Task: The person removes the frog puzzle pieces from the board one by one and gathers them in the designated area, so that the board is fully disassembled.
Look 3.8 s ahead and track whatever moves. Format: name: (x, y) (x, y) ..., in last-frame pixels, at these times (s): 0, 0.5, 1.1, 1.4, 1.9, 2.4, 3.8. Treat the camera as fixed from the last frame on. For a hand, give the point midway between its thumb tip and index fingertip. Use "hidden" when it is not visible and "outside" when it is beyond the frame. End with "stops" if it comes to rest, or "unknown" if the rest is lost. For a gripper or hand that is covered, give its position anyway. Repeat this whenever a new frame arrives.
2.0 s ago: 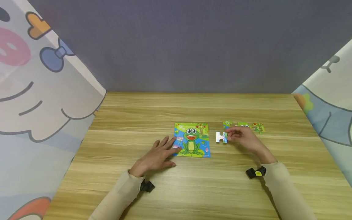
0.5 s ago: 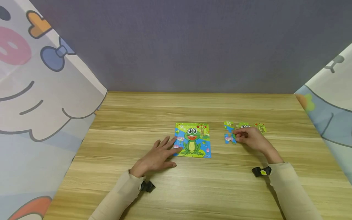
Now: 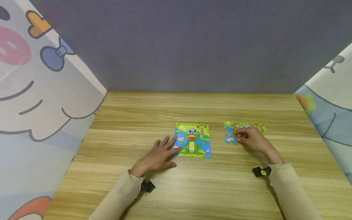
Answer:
right hand: (237, 139) (236, 134) (204, 134) (193, 137) (190, 140) (190, 140) (192, 137)

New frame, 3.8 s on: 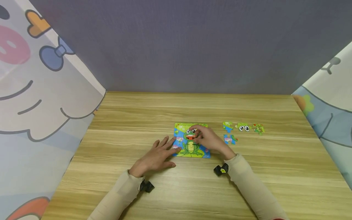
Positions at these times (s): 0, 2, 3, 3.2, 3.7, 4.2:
puzzle piece with frog's red mouth: (190, 138) (246, 140) stops
right hand: (191, 137) (253, 139) (252, 139) (252, 139) (247, 136) (218, 135)

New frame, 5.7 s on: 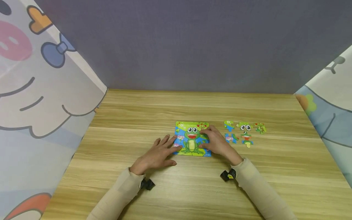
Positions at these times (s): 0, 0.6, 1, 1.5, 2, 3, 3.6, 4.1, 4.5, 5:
green and blue pond-bank puzzle piece: (204, 139) (204, 138) (203, 137) (203, 137) (204, 136) (228, 131) (254, 135) (264, 141) stops
right hand: (200, 142) (200, 142) (199, 142) (199, 141) (200, 138) (233, 130) (264, 137) (274, 142) (274, 141) (272, 139)

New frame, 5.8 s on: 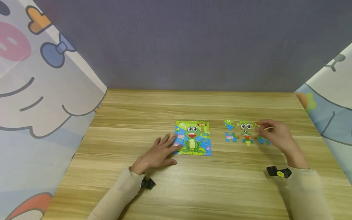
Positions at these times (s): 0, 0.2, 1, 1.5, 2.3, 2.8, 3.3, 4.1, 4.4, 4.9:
corner puzzle piece with lotus bud and lily pad: (181, 149) (181, 149) (181, 149) (181, 149) (181, 149) (180, 147) (180, 147) (182, 145) (188, 144) (208, 143)
right hand: (261, 127) (243, 126) (189, 139) (183, 145) (181, 146) (181, 148) (181, 147) (183, 143) (191, 140) (211, 140)

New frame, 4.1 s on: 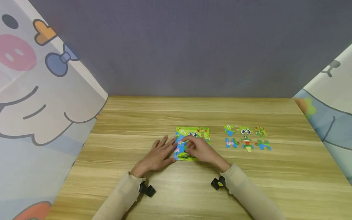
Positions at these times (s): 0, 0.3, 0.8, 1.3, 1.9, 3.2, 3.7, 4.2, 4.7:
corner puzzle piece with lotus bud and lily pad: (182, 151) (189, 149) (208, 148) (222, 153) (234, 158) stops
right hand: (183, 148) (191, 145) (211, 145) (225, 151) (237, 156) (232, 148) (213, 143) (196, 147) (193, 150)

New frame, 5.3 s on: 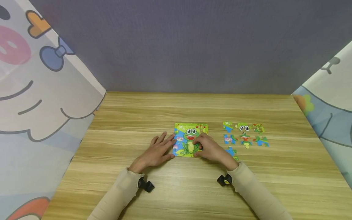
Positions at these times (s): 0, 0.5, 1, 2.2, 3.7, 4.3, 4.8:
puzzle piece with frog's belly and legs: (191, 151) (191, 151) (191, 150) (197, 147) (244, 148) (249, 154) (249, 155)
right hand: (193, 153) (193, 152) (193, 153) (202, 144) (251, 149) (259, 155) (257, 155)

